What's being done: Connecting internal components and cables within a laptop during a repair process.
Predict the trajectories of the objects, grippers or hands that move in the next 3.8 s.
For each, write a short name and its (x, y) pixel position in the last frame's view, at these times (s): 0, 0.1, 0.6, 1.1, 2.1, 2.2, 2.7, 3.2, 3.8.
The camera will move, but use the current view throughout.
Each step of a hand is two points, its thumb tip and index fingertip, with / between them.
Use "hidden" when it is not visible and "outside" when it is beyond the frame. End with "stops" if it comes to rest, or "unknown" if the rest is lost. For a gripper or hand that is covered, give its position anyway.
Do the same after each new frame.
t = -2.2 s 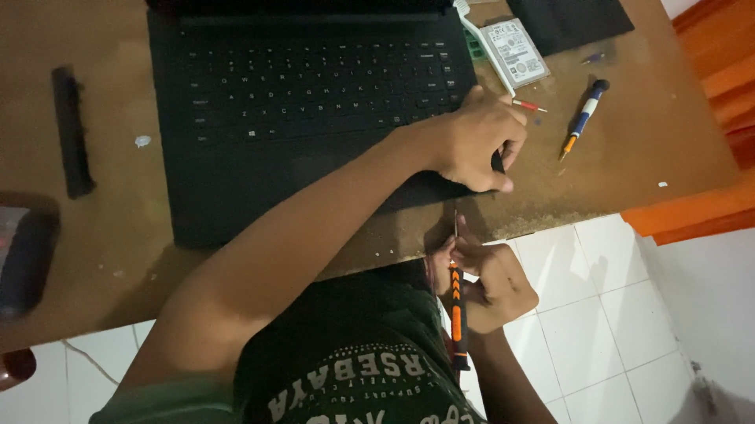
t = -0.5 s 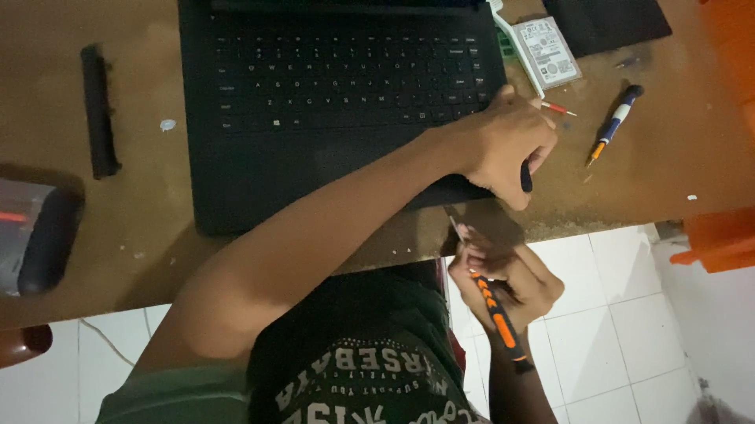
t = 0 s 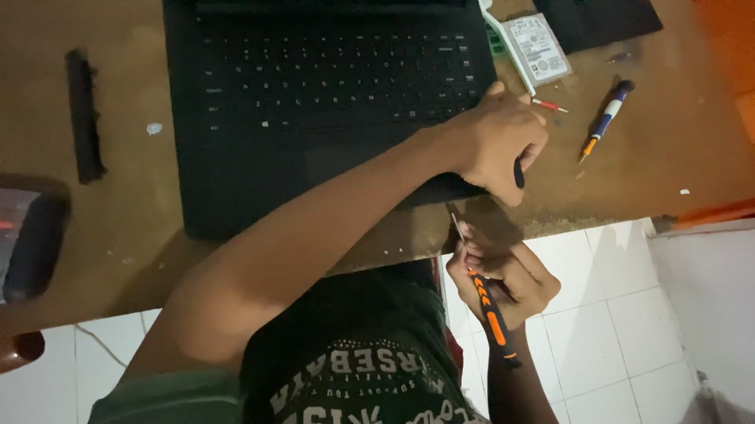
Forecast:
black Lenovo laptop: (337, 92) (335, 91) (336, 87) (336, 87) (337, 76) (339, 71) (345, 78) (358, 77) (349, 84)
orange and black screwdriver: (484, 294) (480, 293) (670, 257) (561, 117) (548, 122) stops
left hand: (508, 195)/(515, 170) (510, 194)/(517, 169) (486, 194)/(517, 166) (534, 167)/(472, 181) (265, 101)/(175, 31) (268, 106)/(177, 35) outside outside outside
right hand: (467, 238)/(471, 266) (463, 238)/(467, 264) (621, 217)/(660, 237) (559, 139)/(575, 101) (440, 160)/(462, 93) (437, 162)/(462, 93) (438, 164)/(466, 98) (225, 310)/(188, 203) (146, 204)/(154, 196)

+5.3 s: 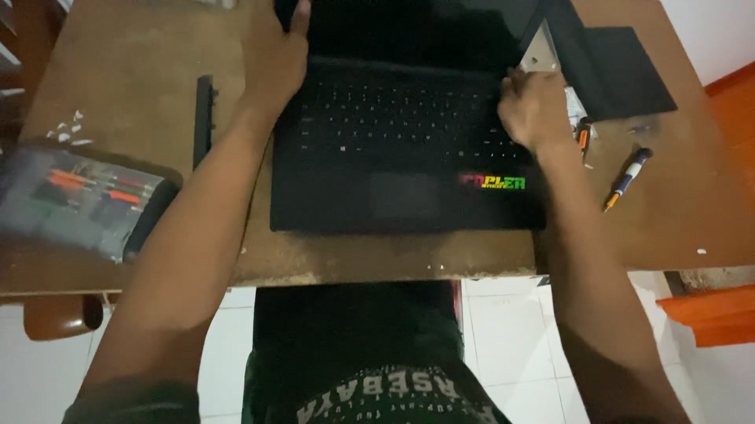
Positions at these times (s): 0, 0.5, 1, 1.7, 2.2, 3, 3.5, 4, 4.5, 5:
left hand: (305, 4)/outside outside (277, 47)/(281, 37) (281, 49)/(276, 64) (269, 72)/(247, 70) (281, 46)/(258, 67) (252, 86)/(255, 90) (282, 55)/(269, 66) (275, 85)/(265, 81) (278, 87)/(263, 105)
right hand: (505, 83)/(505, 87) (438, 76)/(449, 98) (302, 72)/(310, 84) (269, 107)/(268, 99) (253, 130)/(264, 76) (251, 124)/(264, 66) (254, 148)/(269, 83) (254, 145)/(279, 70) (356, 204)/(349, 137) (480, 189)/(502, 149)

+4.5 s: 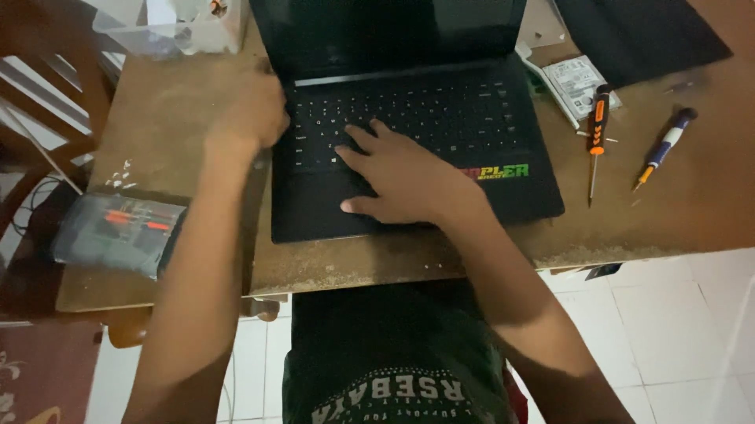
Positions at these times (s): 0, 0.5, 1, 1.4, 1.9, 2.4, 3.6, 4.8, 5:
black Lenovo laptop: (403, 118) (404, 123) (408, 121) (410, 121) (412, 114) (403, 111) (389, 147) (408, 148) (411, 136)
left hand: (280, 110)/(272, 108) (280, 112)/(270, 129) unknown
right hand: (347, 209)/(338, 147) (466, 180)/(482, 136) (514, 183)/(512, 140) (516, 180)/(508, 139) (534, 63)/(545, 16) outside (514, 203)/(505, 210) (465, 229)/(478, 197) (464, 191)/(439, 165)

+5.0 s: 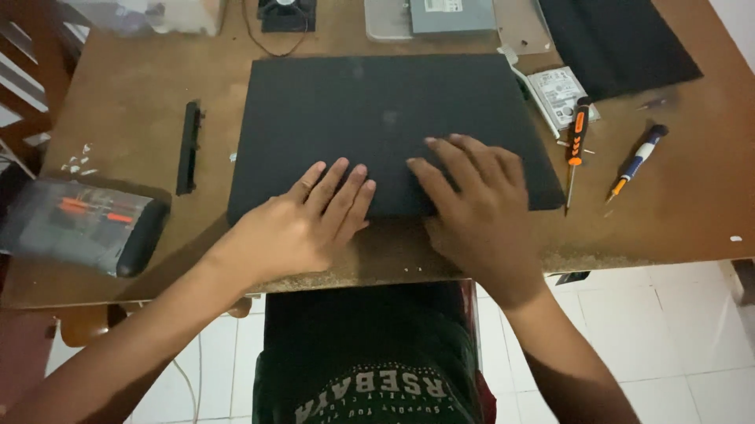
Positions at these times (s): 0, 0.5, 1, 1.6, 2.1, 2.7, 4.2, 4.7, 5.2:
black Lenovo laptop: (389, 132) (383, 106) outside (450, 34) (389, 145) (376, 162) (380, 155) (378, 145) (377, 147)
left hand: (361, 223)/(371, 187) (357, 160)/(354, 128) outside (310, 34)/(330, 24) (347, 48)/(327, 38) (409, 64)/(356, 60) (409, 75)/(358, 77) (345, 269)/(372, 176) (330, 245)/(343, 219)
right hand: (440, 191)/(416, 163) (422, 132)/(399, 107) outside outside (445, 200)/(445, 165) (398, 237)/(392, 232) (402, 225)/(385, 216) (411, 219)/(381, 207) (531, 162)/(509, 164)

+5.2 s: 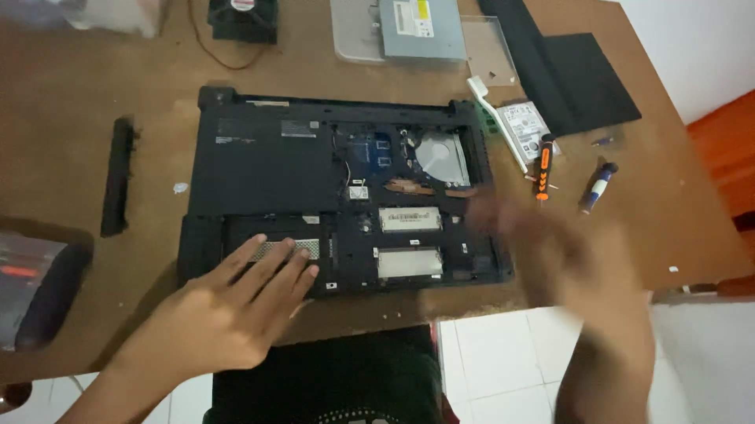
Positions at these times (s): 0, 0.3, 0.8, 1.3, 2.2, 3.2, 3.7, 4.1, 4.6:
black Lenovo laptop: (348, 194) (351, 198) (346, 224) (349, 223) (367, 210) (359, 200) stops
black plastic bezel strip: (118, 177) (118, 177) (118, 177) (118, 177) (118, 177) (118, 177) (118, 177) (124, 182) (129, 187)
left hand: (295, 305)/(311, 276) (308, 325)/(309, 290) (316, 322)/(311, 338) (304, 317)/(301, 320) (328, 208)/(288, 183) (343, 90)/(317, 99) (341, 85)/(324, 98) (269, 128)/(223, 121) (141, 206)/(103, 197)
right hand: (512, 230)/(488, 227) (472, 96)/(468, 95) (458, 99)/(477, 106) (455, 103)/(465, 105) (457, 97)/(452, 105) (470, 97)/(470, 105) (511, 91)/(514, 78) (534, 120)/(544, 110) (543, 92)/(555, 90)

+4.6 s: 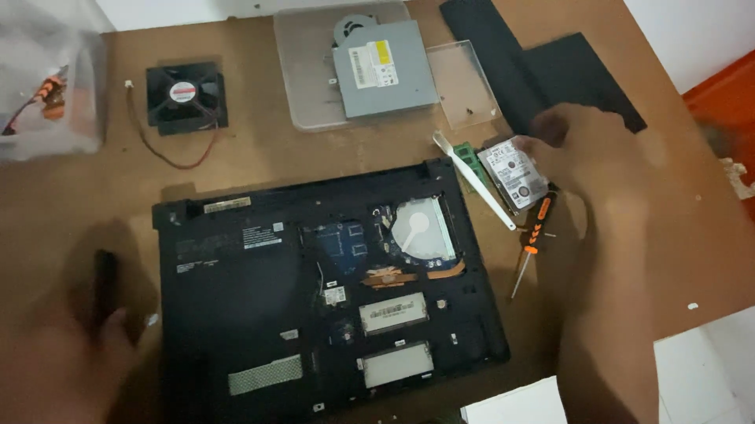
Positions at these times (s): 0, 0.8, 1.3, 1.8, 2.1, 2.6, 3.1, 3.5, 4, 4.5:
black plastic bezel strip: (106, 300) (67, 284) (75, 284) (169, 297) (176, 248) (218, 267) (212, 277) (212, 288) (219, 282) (173, 284)
silver optical drive: (385, 71) (386, 75) (391, 47) (476, 105) (404, 130) (381, 196) (393, 210) (394, 216) (387, 215) (384, 205)
left hand: (122, 316)/(83, 314) (97, 294)/(73, 249) (108, 294)/(97, 251) (207, 302)/(227, 258) (215, 227)/(219, 211) (255, 271)/(257, 228) (257, 285)/(261, 236) (265, 292)/(264, 246) (270, 287)/(270, 248) (239, 282)/(247, 241)
right hand: (521, 141)/(535, 130) (388, 132)/(349, 8) (404, 113)/outside (456, 132)/(451, 147) (408, 170)/(399, 150) (372, 233)/(365, 181) (391, 239)/(379, 197) (388, 237)/(373, 204) (377, 243)/(367, 202) (363, 254)/(376, 195)

